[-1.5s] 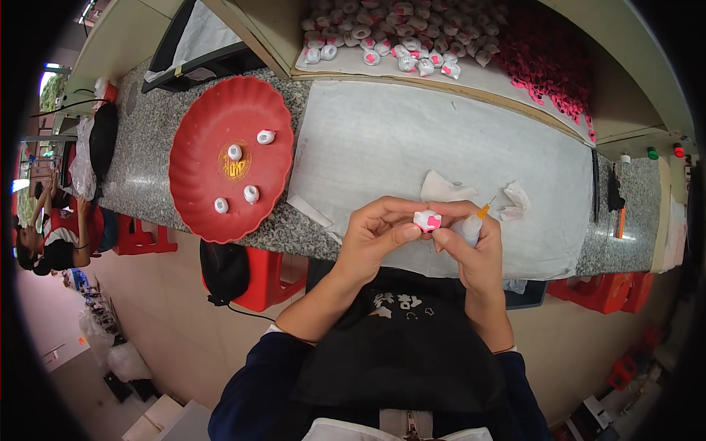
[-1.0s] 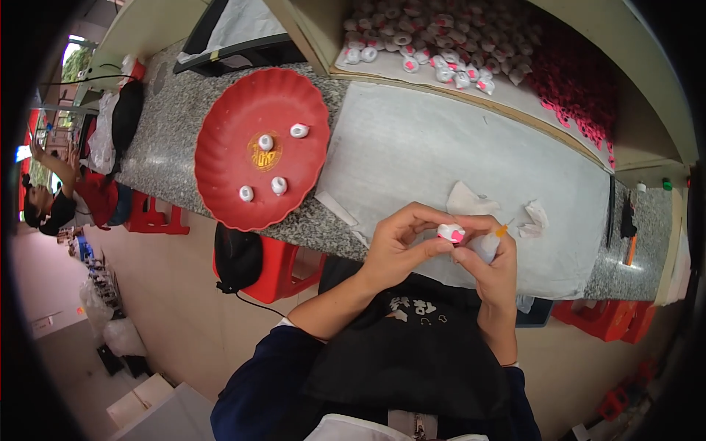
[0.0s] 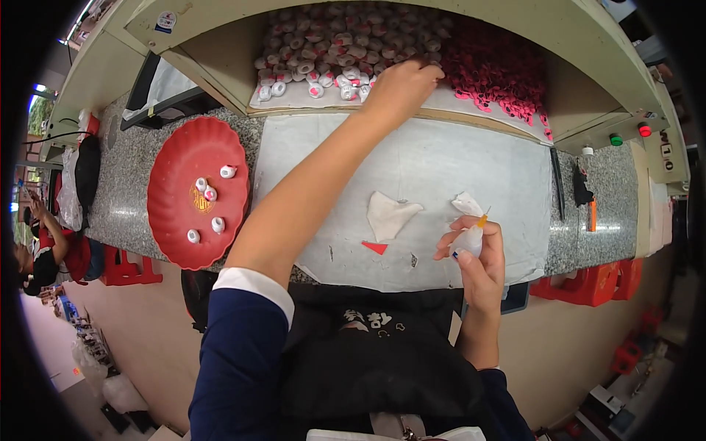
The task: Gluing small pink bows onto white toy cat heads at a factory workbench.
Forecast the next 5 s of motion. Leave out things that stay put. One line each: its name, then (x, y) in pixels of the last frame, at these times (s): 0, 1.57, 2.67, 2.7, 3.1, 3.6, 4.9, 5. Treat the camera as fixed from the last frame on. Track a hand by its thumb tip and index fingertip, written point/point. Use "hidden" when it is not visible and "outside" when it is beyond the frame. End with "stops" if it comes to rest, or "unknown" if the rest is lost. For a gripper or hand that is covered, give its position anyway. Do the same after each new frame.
translucent glue bottle with orange nozzle: (470, 239) (431, 286) (427, 290) (427, 291) (435, 284) (495, 133) (472, 206) (468, 227)
white toy cat head: hidden (364, 238) (369, 241) (369, 241) (370, 236) (325, 214) (344, 224) (352, 225)
small pink bow: hidden hidden hidden hidden hidden hidden (435, 195) (427, 213)
left hand: (426, 84)/(435, 78) (368, 255)/(358, 220) (373, 256)/(366, 228) (372, 256)/(367, 227) (373, 253)/(368, 224) (331, 230)/(317, 201) (350, 239)/(339, 208) (356, 240)/(346, 210)
right hand: (462, 257)/(468, 226) (405, 307)/(448, 278) (401, 308)/(443, 284) (401, 308)/(443, 284) (408, 302)/(447, 277) (479, 137)/(483, 121) (440, 202)/(441, 194) (431, 217)/(433, 212)

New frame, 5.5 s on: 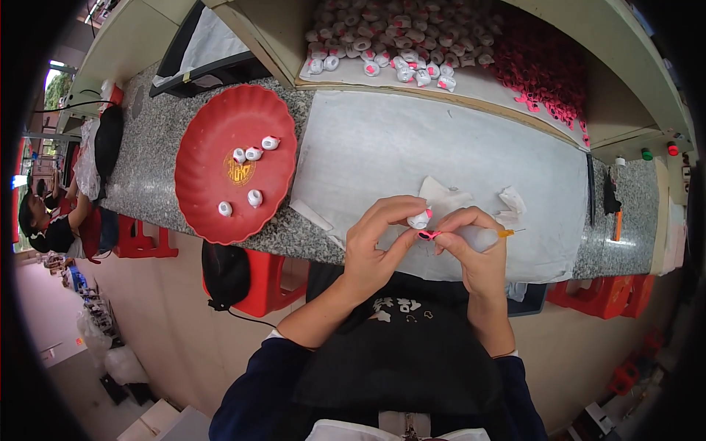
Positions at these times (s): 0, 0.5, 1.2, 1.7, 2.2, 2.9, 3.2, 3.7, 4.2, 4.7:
translucent glue bottle with orange nozzle: (479, 237) (471, 236) (472, 245) (471, 245) (476, 242) (479, 241) (474, 235) (504, 238) (532, 235) (500, 268)
white toy cat head: (419, 218) (420, 222) (430, 238) (431, 236) (431, 235) (435, 232) (273, 174) (251, 113) stops
white toy cat head: hidden hidden hidden hidden hidden hidden hidden hidden (447, 153) (414, 216)
left hand: (417, 232)/(416, 206) (419, 238)/(418, 210) (419, 251)/(428, 227) (421, 248)/(427, 226) (421, 246)/(429, 221) (425, 243)/(431, 218) (277, 181)/(271, 161) (474, 58)/(476, 49) (454, 170)/(457, 145) (412, 234)/(414, 202)
right hand: (439, 235)/(446, 230) (437, 234)/(451, 219) (431, 250)/(435, 221) (435, 246)/(435, 220) (436, 244)/(435, 218) (443, 239)/(439, 220) (444, 238)/(449, 193) (491, 248)/(496, 215) (527, 257)/(542, 226) (481, 287)/(521, 261)

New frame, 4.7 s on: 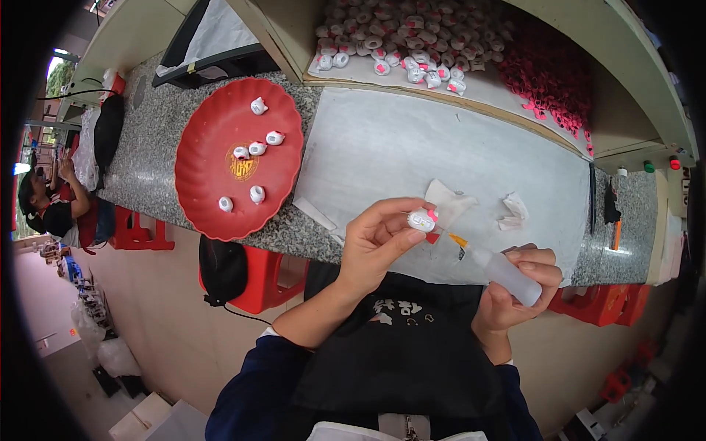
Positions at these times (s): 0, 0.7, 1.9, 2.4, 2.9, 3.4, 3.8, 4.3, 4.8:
translucent glue bottle with orange nozzle: (506, 275) (491, 281) hidden (496, 278) (518, 88) (518, 153) (508, 224) (485, 240) (474, 240)
white toy cat head: (421, 219) (425, 220) (428, 227) (427, 222) (387, 202) (383, 208) (397, 215) (430, 223) (427, 227)
small pink bow: hidden hidden hidden hidden hidden hidden (474, 211) (433, 235) (432, 238)
left hand: (420, 237)/(422, 205) (425, 241)/(421, 201) (426, 244)/(430, 214) (427, 242)/(430, 211) (388, 219)/(382, 185) (411, 208)/(409, 172) (421, 220)/(422, 184) (423, 238)/(430, 214) (421, 239)/(425, 212)
right hand: (488, 292)/(526, 268) (460, 299)/(510, 273) unknown

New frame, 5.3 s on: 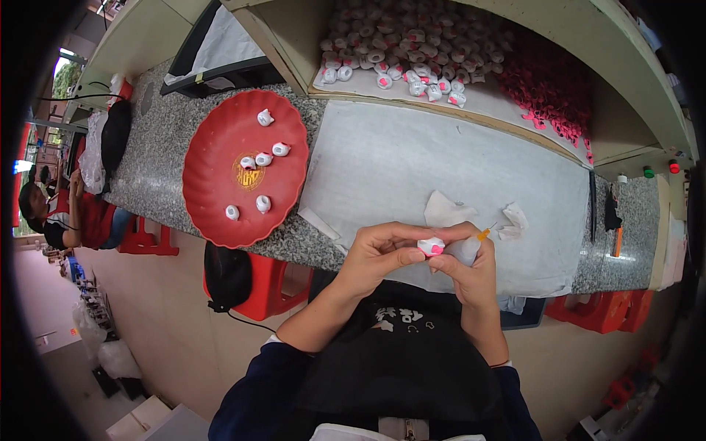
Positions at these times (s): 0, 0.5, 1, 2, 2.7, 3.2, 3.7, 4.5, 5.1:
translucent glue bottle with orange nozzle: (468, 249) (470, 247) (471, 243) (508, 245) (518, 243) (489, 279) (486, 283) (484, 285) (476, 286)
white toy cat head: (430, 246) (433, 237) (433, 236) (243, 211) stops
white toy cat head: hidden hidden hidden hidden (414, 206) (419, 219) (425, 222) (423, 226) (424, 228)
left hand: (419, 255)/(427, 235) (424, 249)/(430, 224) (422, 246)/(430, 226) (450, 100)/(459, 84) (408, 216)/(419, 190) (415, 236)/(416, 200) (420, 240)/(420, 202) (419, 242)/(421, 207) (420, 243)/(426, 215)
right hand: (433, 259)/(437, 235) (435, 249)/(436, 225) (439, 247)/(439, 226) (496, 261)/(508, 223) (510, 252)/(522, 218) (459, 298)/(504, 271) (455, 295)/(498, 275) (453, 298)/(496, 279) (445, 300)/(487, 280)

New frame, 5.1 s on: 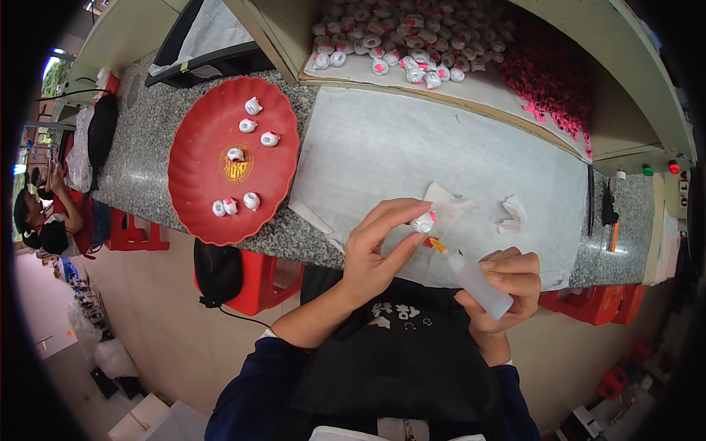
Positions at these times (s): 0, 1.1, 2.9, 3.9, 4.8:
translucent glue bottle with orange nozzle: (480, 284) (538, 90) (462, 245) stops
white toy cat head: (424, 222) (377, 195) (425, 237) (431, 241) (419, 237)
left hand: (419, 238)/(426, 208) (381, 210)/(376, 174) (415, 250)/(423, 227) (421, 256)/(427, 232) (414, 247)/(415, 225)
right hand: (447, 299)/(491, 279) (528, 90)/(540, 82) (427, 257)/(437, 223) (433, 253)/(439, 229) (432, 251)/(429, 230)

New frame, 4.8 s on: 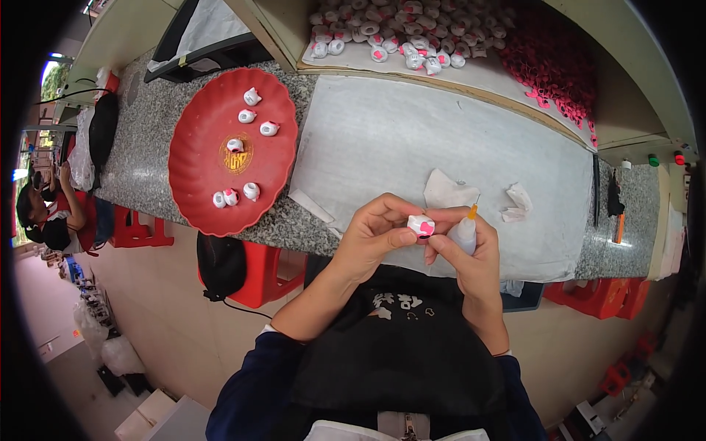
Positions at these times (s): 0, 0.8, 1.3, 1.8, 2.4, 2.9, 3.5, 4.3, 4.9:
translucent glue bottle with orange nozzle: (463, 234) (460, 234) (459, 199) (419, 253) (512, 220) (505, 237) (516, 234) (523, 239) (506, 234)
white toy cat head: (420, 225) (420, 224) (396, 208) (378, 211) (245, 150) (253, 129) stops
white toy cat head: hidden hidden hidden hidden hidden hidden hidden (419, 108) (415, 131)
small pink bow: (424, 236) (421, 233) (395, 217) hidden hidden hidden hidden hidden hidden
white tissue piece: (447, 191) (447, 191) (437, 196) (393, 218) (465, 198) (459, 199) stops
left hand: (414, 235)/(415, 212) (421, 237)/(417, 210) (403, 219)/(396, 199) (397, 221)/(387, 197) (253, 154)/(244, 136) (497, 40)/(510, 25) (501, 28)/(500, 18) (491, 46)/(493, 39) (412, 142)/(422, 127)
right hand: (433, 239)/(430, 217) (432, 233)/(431, 212) (453, 202)/(458, 189) (409, 238)/(414, 219) (494, 211)/(500, 194) (483, 230)/(491, 211) (493, 227)/(500, 211) (501, 232)/(507, 216) (496, 246)/(508, 218)

